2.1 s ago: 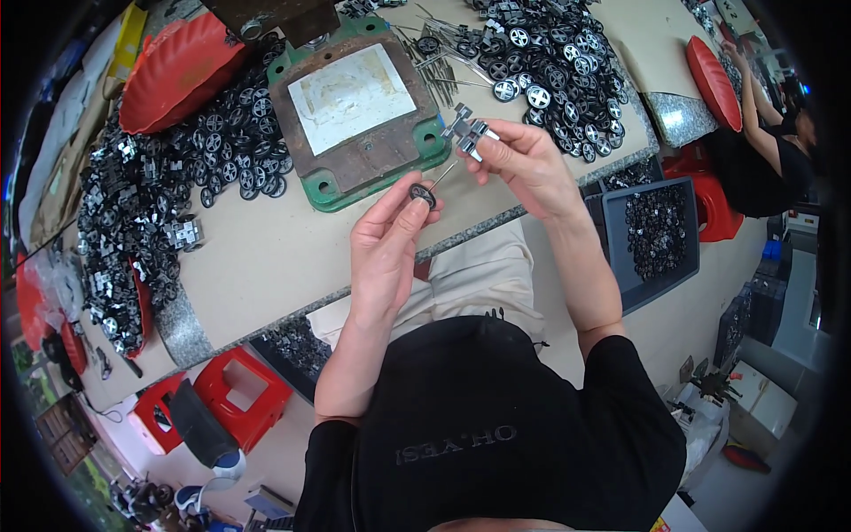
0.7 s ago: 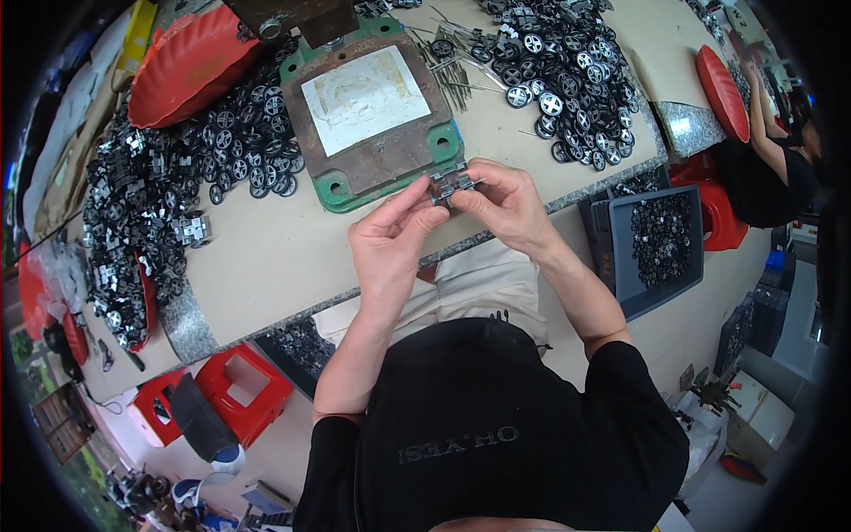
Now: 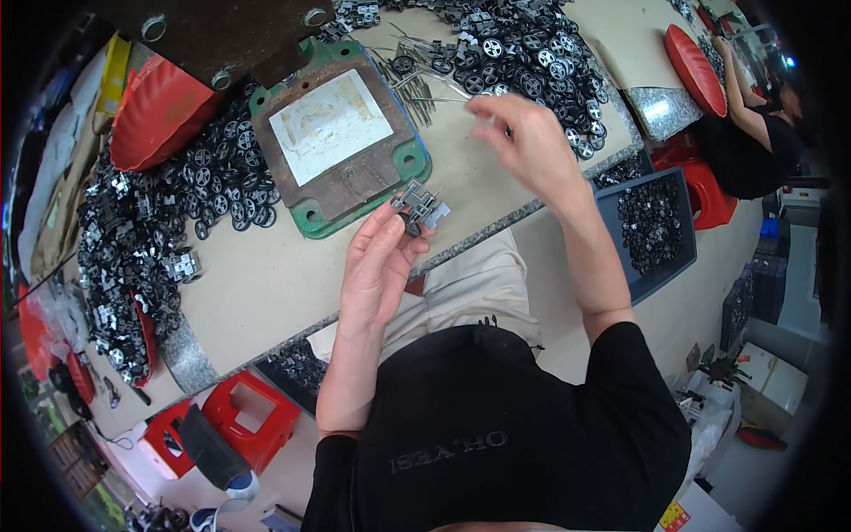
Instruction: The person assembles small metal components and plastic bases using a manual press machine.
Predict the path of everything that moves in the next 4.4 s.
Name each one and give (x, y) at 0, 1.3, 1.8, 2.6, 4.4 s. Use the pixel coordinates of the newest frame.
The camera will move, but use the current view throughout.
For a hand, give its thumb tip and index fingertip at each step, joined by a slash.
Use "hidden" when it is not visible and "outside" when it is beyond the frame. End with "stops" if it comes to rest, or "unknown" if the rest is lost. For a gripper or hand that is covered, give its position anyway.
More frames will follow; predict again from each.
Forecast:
black spoked wheel with axle: (412, 227) (414, 227) (410, 218) (324, 118) (336, 116)
gray plastic base: (420, 207) (424, 207) (420, 198) (305, 113) (316, 112)
black spoked wheel: hidden (447, 183) (442, 174) (313, 95) (327, 95)
left hand: (395, 221)/(407, 195) (402, 223)/(411, 195) (405, 221)/(406, 190) (320, 119)/(302, 108) (331, 117)/(314, 108)
right hand: (476, 143)/(466, 111) (461, 196)/(428, 172) (439, 204)/(429, 193) (425, 160)/(417, 144) unknown

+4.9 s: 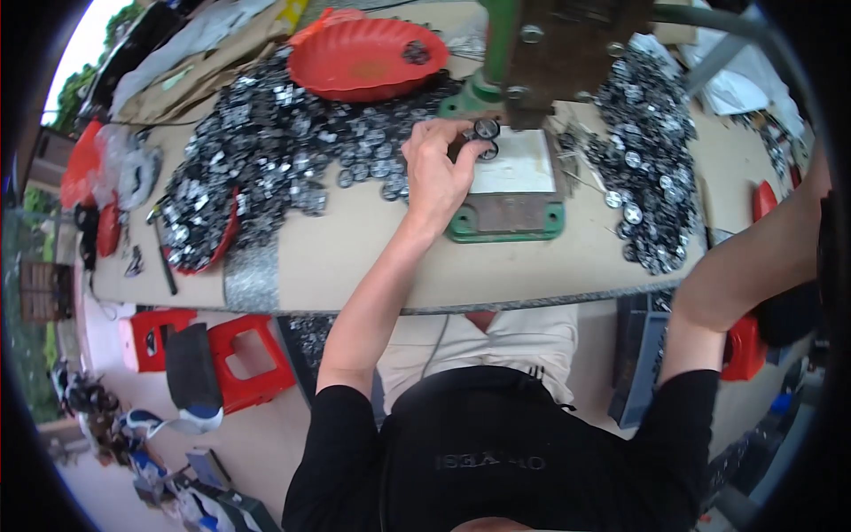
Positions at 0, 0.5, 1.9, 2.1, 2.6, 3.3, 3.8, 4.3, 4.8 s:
gray plastic base: hidden hidden hidden hidden hidden hidden (578, 175) (570, 193) (580, 208)
left hand: (489, 112)/(472, 97) (303, 75)/(265, 63) (537, 233)/(532, 216) (540, 232)/(533, 214) (548, 233)/(538, 208) (542, 239)/(534, 217) (552, 231)/(544, 208) (553, 234)/(539, 209) (555, 238)/(540, 213)

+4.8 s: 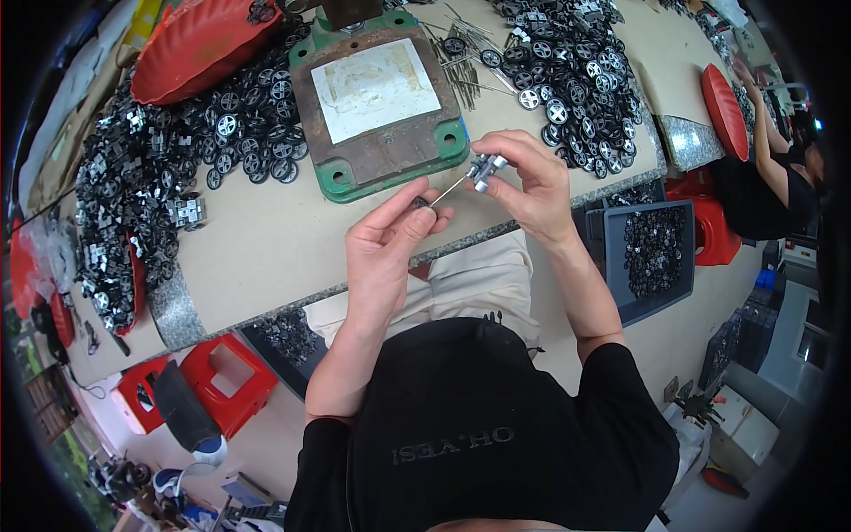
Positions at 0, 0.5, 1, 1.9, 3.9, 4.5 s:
gray plastic base: (485, 170) (476, 161) (466, 167) (450, 172) hidden (449, 190)
black spoked wheel: hidden hidden hidden hidden (480, 154) (480, 175)
right hand: (477, 183)/(477, 145) (488, 179)/(480, 133) (479, 180)/(463, 146) (467, 185)/(460, 147) (488, 170)/(483, 142) (488, 184)/(467, 158)

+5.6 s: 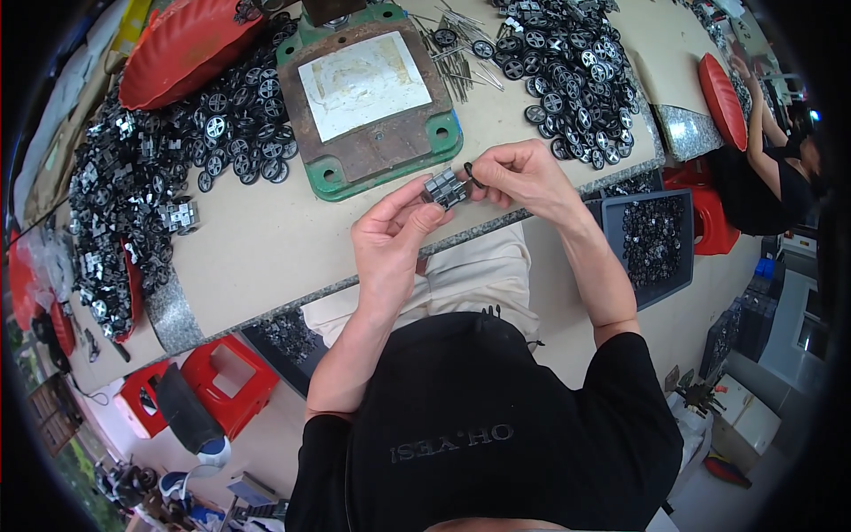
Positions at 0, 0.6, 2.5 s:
black spoked wheel: (429, 199) (432, 223) (405, 69)
gray plastic base: (445, 189) (423, 204) (385, 57)
black spoked wheel: (473, 176) (441, 196) (402, 43)
left hand: (433, 205)/(427, 176) (436, 215)/(433, 170) (396, 63)/(382, 48)
right hand: (472, 177)/(461, 174) (457, 204)/(441, 181) unknown

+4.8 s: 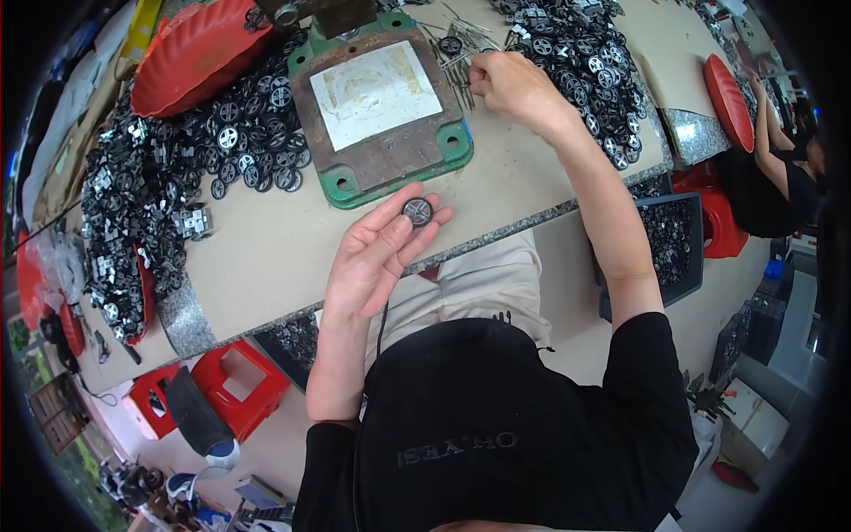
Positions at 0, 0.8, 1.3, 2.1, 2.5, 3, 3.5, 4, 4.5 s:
black spoked wheel: (418, 211) (434, 204) (437, 207) (431, 201) (431, 201) (430, 197) (429, 196) (422, 197) (434, 206)
thin metal axle: hidden (444, 192) (446, 205) (448, 192) (449, 193) (448, 184) (447, 174) (445, 181) (453, 186)
gray plastic base: hidden hidden hidden hidden hidden (498, 111) (471, 138) (471, 150) (475, 151)
left hand: (400, 214)/(416, 183) (416, 207)/(434, 181) (426, 213)/(432, 181) (415, 207)/(425, 176) (418, 206)/(430, 175) (417, 201)/(428, 171) (419, 199)/(424, 173) (425, 204)/(420, 177) (431, 211)/(430, 185)
right hand: (486, 81)/(485, 80) (455, 185)/(444, 178) (463, 202)/(460, 191) (520, 33)/(516, 19) outside (517, 84)/(507, 83) (490, 144)/(484, 130) (484, 167)/(479, 133) (488, 171)/(485, 138)

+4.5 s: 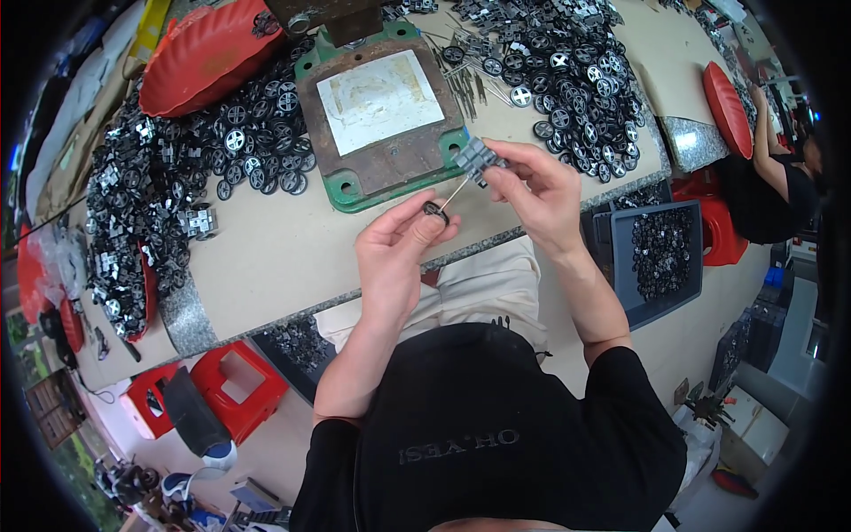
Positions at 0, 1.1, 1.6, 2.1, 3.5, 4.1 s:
thin metal axle: (455, 193) (450, 198) (456, 202) (437, 193) (462, 187) (460, 185)
gray plastic base: (477, 160) (456, 184) (456, 199) (437, 194) (452, 195) (446, 189)
black spoked wheel: (521, 96) (521, 96) (521, 96) (524, 100) (478, 175) (473, 173)
left hand: (433, 218)/(433, 192) (433, 218)/(428, 191) (436, 219)/(429, 189) (410, 208)/(423, 191) (428, 207)/(440, 189) (433, 207)/(432, 180)
right hand: (489, 179)/(487, 146) (470, 197)/(467, 164) (465, 205)/(459, 177) (524, 121)/(516, 93) (488, 186)/(461, 158) (466, 199)/(456, 184)

